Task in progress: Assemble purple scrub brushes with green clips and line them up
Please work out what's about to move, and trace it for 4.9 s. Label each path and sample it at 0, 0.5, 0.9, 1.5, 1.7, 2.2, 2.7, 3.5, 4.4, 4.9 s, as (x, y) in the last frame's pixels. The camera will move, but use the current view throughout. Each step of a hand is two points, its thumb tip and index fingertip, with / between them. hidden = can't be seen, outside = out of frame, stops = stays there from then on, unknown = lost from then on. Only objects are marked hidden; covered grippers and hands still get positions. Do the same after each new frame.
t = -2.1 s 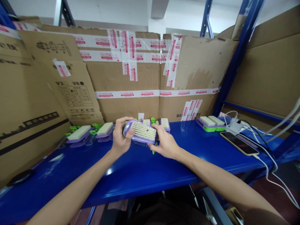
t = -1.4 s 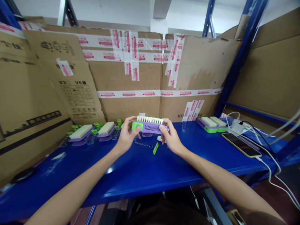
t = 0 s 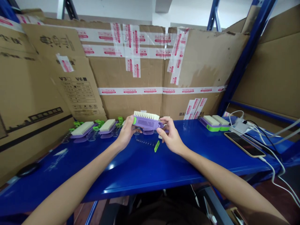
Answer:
purple scrub brush with white bristles: (147, 121) (144, 123) (142, 130) (145, 132) (144, 130) (147, 129) (149, 132) (146, 126) (147, 126) (150, 126)
green plastic clip housing: (135, 121) (133, 119) (133, 121) (136, 120) (137, 119) (151, 126) (158, 132) (152, 133) (158, 133) (162, 130)
right hand: (156, 128)/(160, 120) (155, 131)/(157, 123) (148, 144)/(151, 127) (147, 151)/(149, 125) (148, 146)/(149, 125) (152, 136)/(157, 118) (150, 142)/(151, 123) (159, 137)/(148, 128) (153, 132)/(156, 124) (157, 129)/(161, 120)

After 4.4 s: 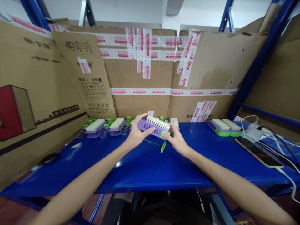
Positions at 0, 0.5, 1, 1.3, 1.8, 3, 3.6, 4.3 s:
green plastic clip housing: (165, 134) (169, 131) (168, 134) (169, 135) (168, 138) (173, 138) (171, 136) (169, 135)
left hand: (154, 127)/(149, 115) (153, 126)/(150, 115) (155, 130)/(148, 115) (156, 133)/(150, 116) (156, 136)/(150, 120) (157, 138)/(151, 121) (156, 134)/(152, 121) (154, 131)/(152, 120)
right hand: (160, 133)/(163, 125) (165, 130)/(168, 121) (161, 134)/(168, 120) (160, 135)/(168, 119) (159, 138)/(165, 122) stops

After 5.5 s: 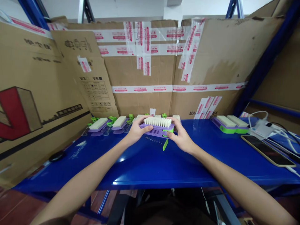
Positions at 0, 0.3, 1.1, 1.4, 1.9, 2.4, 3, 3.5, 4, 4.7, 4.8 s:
purple scrub brush with white bristles: (157, 126) (157, 126) (155, 124) (153, 122) (154, 123) (155, 124) (153, 123) (149, 116) stops
green plastic clip housing: (168, 133) (170, 133) (173, 125) (171, 126) (172, 126) (172, 126) (174, 126) (178, 123) (184, 121) (175, 129) (174, 130)
left hand: (153, 127)/(152, 118) (154, 128)/(151, 117) (154, 126)/(148, 115) (152, 125)/(146, 114) (154, 128)/(147, 114) (154, 130)/(148, 115) (152, 126)/(146, 114) (147, 120)/(140, 110) (145, 118)/(138, 111) (145, 118)/(141, 110) (146, 119)/(142, 110)
right hand: (165, 133)/(165, 119) (166, 133)/(167, 119) (167, 129)/(171, 116) (165, 130)/(170, 117) (166, 131)/(170, 117) (164, 132)/(168, 117) (165, 129)/(171, 117) (173, 124)/(179, 112) (178, 121)/(180, 113) (173, 125)/(168, 123) (170, 127)/(167, 124)

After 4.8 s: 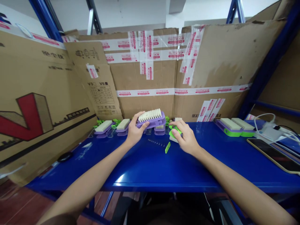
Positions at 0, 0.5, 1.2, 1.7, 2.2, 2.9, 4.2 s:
purple scrub brush with white bristles: (150, 119) (153, 120) (152, 119) (152, 119) (150, 117) (147, 114) (146, 113)
green plastic clip housing: (176, 133) (172, 131) (170, 130) (169, 130) (169, 131) (180, 123) (157, 156)
left hand: (149, 121)/(144, 113) (152, 125)/(143, 110) (152, 124)/(146, 114) (152, 124)/(147, 113) (151, 122)/(146, 113) (149, 121)/(138, 110) (142, 118)/(136, 112)
right hand: (172, 129)/(169, 126) (164, 136)/(169, 121) (164, 137)/(167, 120) (164, 138)/(166, 121) (163, 138)/(166, 121) (172, 126)/(181, 113) (156, 168)/(152, 148)

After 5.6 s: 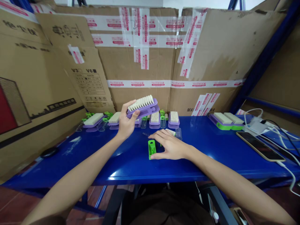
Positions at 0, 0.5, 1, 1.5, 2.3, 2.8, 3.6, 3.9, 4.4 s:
purple scrub brush with white bristles: (142, 107) (143, 108) (149, 113) (155, 121) (155, 124) stops
left hand: (139, 110)/(135, 103) (140, 111)/(137, 103) (146, 117)/(141, 104) (152, 126)/(149, 110) (154, 133)/(150, 112) (154, 133)/(151, 113) (152, 134)/(151, 117) (152, 133)/(153, 117) (155, 132)/(156, 117)
right hand: (149, 160)/(147, 139) (149, 153)/(147, 138) (159, 128)/(165, 114) (159, 129)/(162, 117) (159, 133)/(157, 119) (158, 133)/(164, 111) (157, 135)/(162, 114) (157, 134)/(162, 115) (160, 127)/(164, 121)

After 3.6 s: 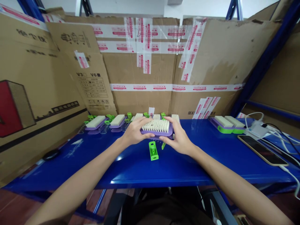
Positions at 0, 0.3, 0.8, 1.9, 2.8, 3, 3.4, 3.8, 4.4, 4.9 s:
purple scrub brush with white bristles: (157, 128) (157, 127) (158, 127) (153, 130) (140, 116) (141, 117) (147, 127) (152, 153) (152, 153) (150, 154)
green plastic clip housing: (153, 151) (153, 151) (153, 151) (153, 151) (155, 134) (177, 111) (184, 118) stops
left hand: (154, 136)/(153, 120) (154, 136)/(154, 120) (157, 135)/(158, 120) (159, 144)/(158, 122) (147, 120)/(141, 108) (147, 121)/(141, 108) (153, 134)/(152, 120) (154, 165)/(158, 148) (152, 167)/(159, 146) (159, 148)/(156, 143)
right hand: (159, 138)/(164, 117) (159, 137)/(164, 118) (162, 130)/(166, 124) (159, 139)/(161, 123) (158, 141)/(158, 141) (178, 119)/(175, 119) (186, 121)/(184, 122) (186, 123)/(184, 122) (183, 122)/(183, 119) (175, 132)/(179, 132)

